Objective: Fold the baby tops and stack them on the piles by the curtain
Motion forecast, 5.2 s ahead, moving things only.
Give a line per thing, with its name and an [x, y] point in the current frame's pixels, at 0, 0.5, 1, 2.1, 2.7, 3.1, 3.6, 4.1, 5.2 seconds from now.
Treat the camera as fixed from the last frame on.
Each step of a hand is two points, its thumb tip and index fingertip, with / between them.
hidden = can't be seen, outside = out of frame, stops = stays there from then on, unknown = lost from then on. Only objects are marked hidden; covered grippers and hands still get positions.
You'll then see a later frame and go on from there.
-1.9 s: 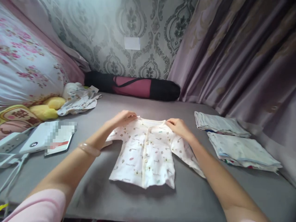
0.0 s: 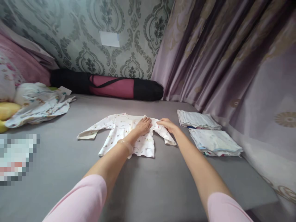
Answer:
left hand: [151, 124]/[152, 120] [151, 124]/[151, 120] [156, 128]/[153, 120] [156, 127]/[153, 120] [97, 129]/[90, 124] [93, 130]/[91, 130] [74, 128]/[78, 127] [82, 125]/[82, 124] [105, 125]/[105, 119]
right hand: [157, 124]/[158, 123] [172, 131]/[175, 130] [176, 128]/[177, 129] [171, 132]/[174, 127] [168, 127]/[172, 124] [128, 121]/[128, 117] [109, 123]/[112, 118] stops

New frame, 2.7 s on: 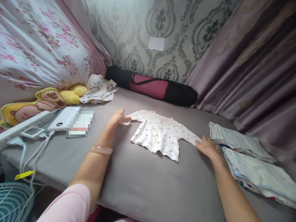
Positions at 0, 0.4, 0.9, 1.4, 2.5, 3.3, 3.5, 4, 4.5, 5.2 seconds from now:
left hand: [131, 119]/[126, 113] [128, 119]/[127, 119] [116, 114]/[118, 114] [120, 113]/[120, 112] [137, 118]/[136, 113] [98, 125]/[92, 123] [91, 127]/[84, 128] [127, 133]/[125, 135] [139, 136]/[134, 138] [141, 136]/[139, 132]
right hand: [196, 138]/[200, 135] [157, 120]/[157, 116] [140, 117]/[143, 113] [141, 118]/[143, 113] [142, 117]/[143, 113] [156, 117]/[157, 113] [168, 121]/[168, 117] [174, 141]/[176, 146] [175, 152]/[182, 161] [180, 157]/[175, 151]

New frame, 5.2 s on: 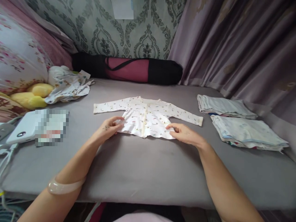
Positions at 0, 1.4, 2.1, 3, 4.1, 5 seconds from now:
left hand: [126, 124]/[125, 121] [176, 134]/[173, 138] [184, 153]/[178, 149] [124, 107]/[123, 110] [134, 135]/[134, 134] [141, 134]/[138, 136]
right hand: [171, 134]/[166, 130] [176, 112]/[172, 113] [156, 119]/[157, 112] [118, 133]/[120, 132] [146, 136]/[146, 133] [151, 132]/[150, 132]

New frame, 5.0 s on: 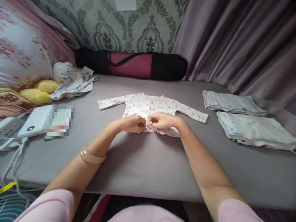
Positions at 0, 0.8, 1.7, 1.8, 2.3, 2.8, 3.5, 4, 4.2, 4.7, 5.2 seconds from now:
left hand: [145, 130]/[142, 132] [152, 133]/[150, 136] [144, 125]/[144, 127] [136, 119]/[136, 121] [127, 122]/[122, 124] [126, 122]/[120, 124] [129, 117]/[129, 118] [146, 133]/[148, 135] [148, 131]/[152, 128] [147, 129]/[151, 126] [160, 110]/[157, 104]
right hand: [155, 128]/[153, 128] [153, 124]/[149, 124] [174, 127]/[179, 131] [173, 127]/[177, 130] [172, 130]/[172, 128] [176, 130]/[173, 130] [168, 124]/[165, 121] [152, 143]/[150, 130] [154, 143]/[147, 133] [159, 135]/[160, 123] [164, 129]/[166, 119]

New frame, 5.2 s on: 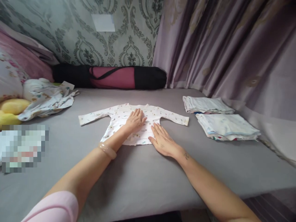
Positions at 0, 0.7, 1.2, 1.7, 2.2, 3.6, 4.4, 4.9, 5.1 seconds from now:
left hand: [145, 118]/[142, 112] [147, 114]/[146, 113] [156, 114]/[157, 110] [158, 114]/[157, 109] [158, 116]/[158, 109] [133, 128]/[131, 120] stops
right hand: [149, 137]/[151, 126] [183, 116]/[180, 115] [184, 119]/[185, 119] [183, 100]/[183, 98] [155, 98]/[155, 95] [149, 112]/[154, 107] [134, 112]/[133, 110] [132, 110]/[132, 109] [132, 112]/[133, 107]

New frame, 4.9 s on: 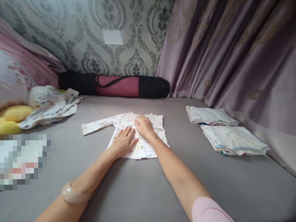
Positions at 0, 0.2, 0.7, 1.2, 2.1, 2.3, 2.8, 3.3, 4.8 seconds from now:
left hand: [137, 139]/[135, 131] [137, 139]/[134, 130] [109, 123]/[107, 119] [88, 124]/[79, 129] [86, 121]/[83, 124] [87, 109]/[84, 110] [114, 95]/[112, 96] [122, 114]/[125, 111] [121, 120]/[123, 115]
right hand: [136, 120]/[136, 118] [136, 122]/[137, 116] [133, 124]/[134, 117] [150, 115]/[155, 110] [132, 125]/[135, 118] unknown

